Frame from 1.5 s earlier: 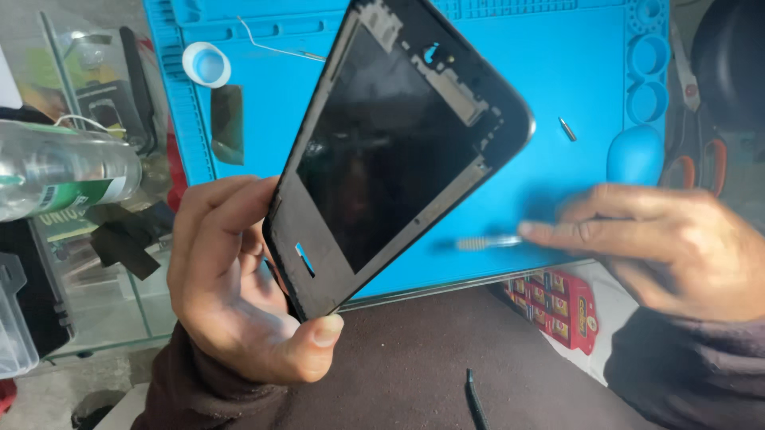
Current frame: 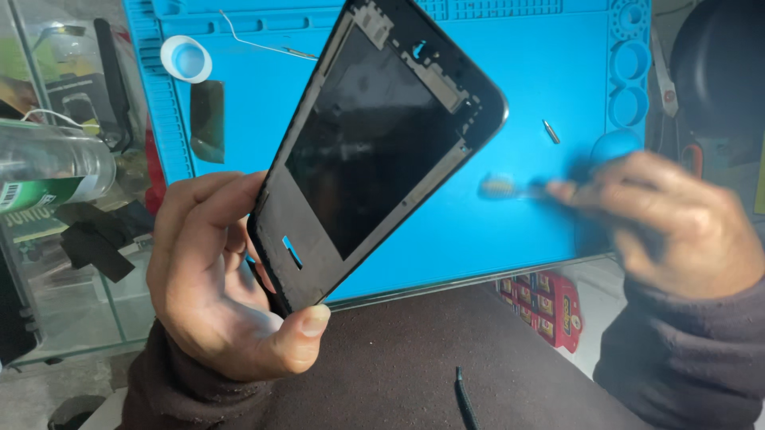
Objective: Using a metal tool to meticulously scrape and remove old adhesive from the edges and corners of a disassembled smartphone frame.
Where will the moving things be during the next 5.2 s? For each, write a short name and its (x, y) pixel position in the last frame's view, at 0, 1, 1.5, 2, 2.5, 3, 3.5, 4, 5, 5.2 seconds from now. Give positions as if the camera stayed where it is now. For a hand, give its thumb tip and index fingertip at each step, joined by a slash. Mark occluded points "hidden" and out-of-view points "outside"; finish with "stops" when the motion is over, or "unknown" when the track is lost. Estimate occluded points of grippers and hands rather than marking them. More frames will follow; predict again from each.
disassembled smartphone frame: (365, 155) (405, 163) (422, 165) (434, 147) (426, 148) (426, 148) (426, 148) (426, 156) (405, 167) (402, 162)
toothbrush: (562, 193) (643, 117) (619, 103) (592, 99) (589, 111) (540, 58) stops
left hand: (314, 313)/(263, 193) (368, 279)/(311, 185) (406, 246)/(357, 160) (392, 242)/(364, 160) (417, 362)/(352, 407) (379, 310)/(311, 331) (366, 266)/(318, 268) (360, 246)/(313, 195) (361, 252)/(291, 151) (358, 247)/(301, 159)
right hand: (625, 204)/(566, 190) (641, 161)/(618, 123) (641, 155)/(635, 94) (628, 157)/(610, 99) (616, 149)/(592, 128) (490, 171)/(480, 130) (478, 144)/(471, 58) (488, 207)/(459, 109) (496, 97)/(447, 125) (498, 172)/(460, 88)

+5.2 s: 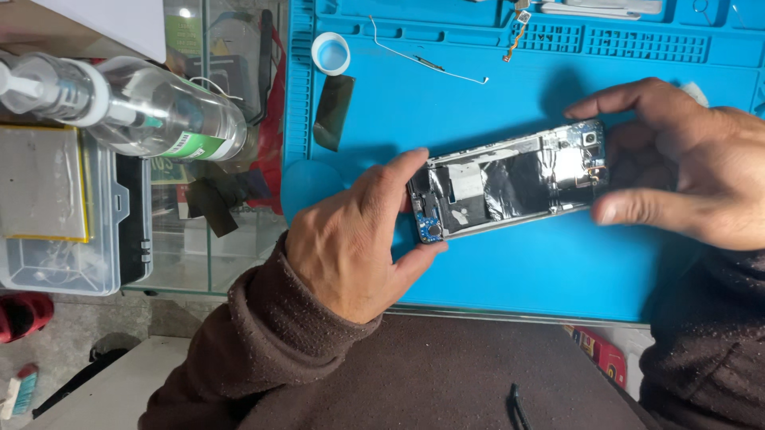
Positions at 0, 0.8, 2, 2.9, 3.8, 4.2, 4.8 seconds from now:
left hand: (446, 255)/(420, 160) (449, 258)/(418, 146) (454, 245)/(425, 150) (450, 244)/(460, 185) (452, 240)/(465, 187) (459, 244)/(437, 155) (462, 258)/(461, 167)
right hand: (609, 210)/(581, 120) (587, 238)/(578, 125) (543, 180)/(531, 145) (541, 157)/(527, 172) (576, 145)/(580, 150) (562, 151)/(525, 191) (615, 111)/(562, 186)

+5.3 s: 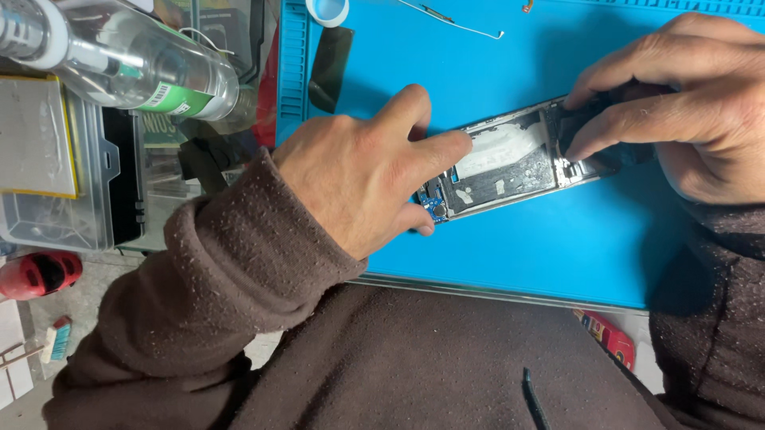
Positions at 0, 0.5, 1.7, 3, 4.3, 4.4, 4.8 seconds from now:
black curved metal tweezers: (256, 31) (256, 31) (256, 31) (256, 31) (226, 9) (251, 63) (419, 428)
left hand: (434, 232)/(460, 149) (434, 227)/(448, 146) (462, 242)/(441, 118) (309, 151)/(255, 97) (244, 89)/(252, 60) (234, 88)/(253, 45) outside
right hand: (619, 75)/(571, 155) (655, 94)/(575, 156) outside unknown

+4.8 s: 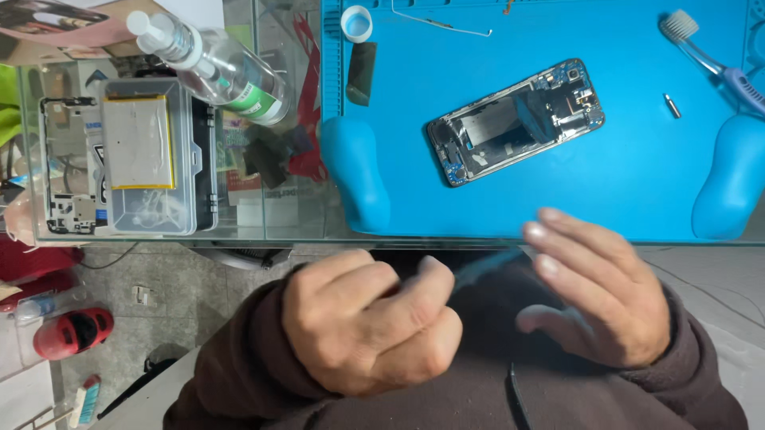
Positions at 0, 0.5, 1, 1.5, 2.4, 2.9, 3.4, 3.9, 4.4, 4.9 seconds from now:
disassembled smartphone frame: (515, 123) (515, 123) (519, 113) (519, 107) (520, 106) (520, 106) (524, 110) stops
black curved metal tweezers: (478, 270) (521, 181) (493, 156) (488, 153) (489, 151) (486, 150) (486, 148) stops
left hand: (430, 324)/(438, 315) (464, 204)/(428, 125) (477, 192)/(446, 98) (468, 187)/(447, 123) (471, 189)/(451, 103) (472, 187)/(452, 103) (475, 192)/(467, 94) (476, 194)/(457, 90) stops
right hand: (520, 326)/(541, 264) (524, 189)/(530, 180) (503, 174)/(504, 156) (501, 171)/(501, 158) (502, 167)/(504, 155) (498, 167)/(503, 158) (500, 163)/(503, 162) (496, 165)/(502, 148) (498, 165)/(512, 161) (495, 155)/(505, 155)

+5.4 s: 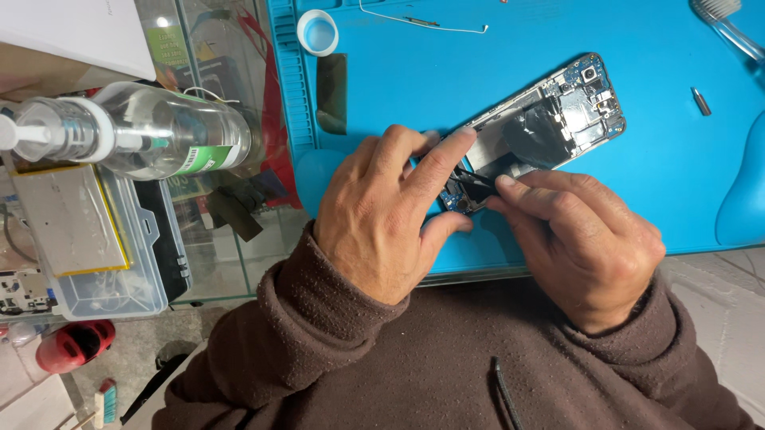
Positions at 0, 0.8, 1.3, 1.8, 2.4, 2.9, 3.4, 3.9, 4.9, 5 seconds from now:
black curved metal tweezers: (485, 184) (645, 192) (623, 201) (610, 202) (581, 193) (559, 183) (567, 187) (570, 193) (500, 220) (500, 217)
left hand: (473, 229)/(470, 143) (473, 231)/(458, 165) (472, 232)/(458, 164) (475, 230)/(454, 162) (474, 233)/(454, 162) (475, 234)/(454, 165) (475, 233)/(454, 163) (475, 236)/(453, 158) (469, 233)/(445, 169) (468, 232)/(445, 171)
right hand: (495, 195)/(512, 199) (629, 211)/(623, 190) (626, 176)/(606, 137) (609, 178)/(590, 142) (552, 182)/(563, 130) (521, 188)/(539, 122) (529, 184)/(559, 112) (544, 182)/(557, 129) (494, 194)/(469, 156) (497, 196)/(472, 153)

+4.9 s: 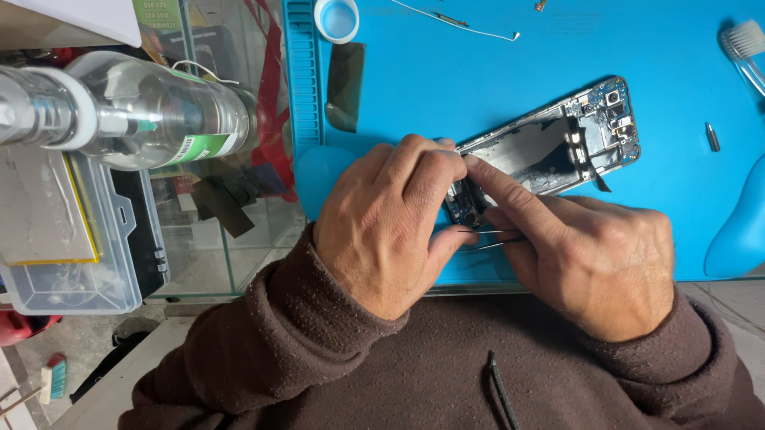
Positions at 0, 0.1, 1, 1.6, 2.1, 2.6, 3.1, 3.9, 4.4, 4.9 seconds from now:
black curved metal tweezers: (507, 238) (506, 235) (499, 234) (577, 291) (629, 269) (561, 248) (542, 253) (528, 257) (522, 260) (515, 268)
left hand: (474, 248)/(461, 184) (473, 247)/(461, 185) (468, 245)/(459, 187) (480, 249)/(463, 173) (479, 249)/(467, 159) (480, 246)/(467, 154) (480, 246)/(469, 152) stops
right hand: (502, 210)/(482, 169) (504, 212)/(485, 166) (529, 215)/(478, 158) (564, 235)/(555, 227) (614, 217)/(600, 185) (560, 213)/(559, 200) (546, 217)/(538, 212) (563, 231)/(519, 218) (567, 237)/(509, 221) (557, 230)/(495, 225)

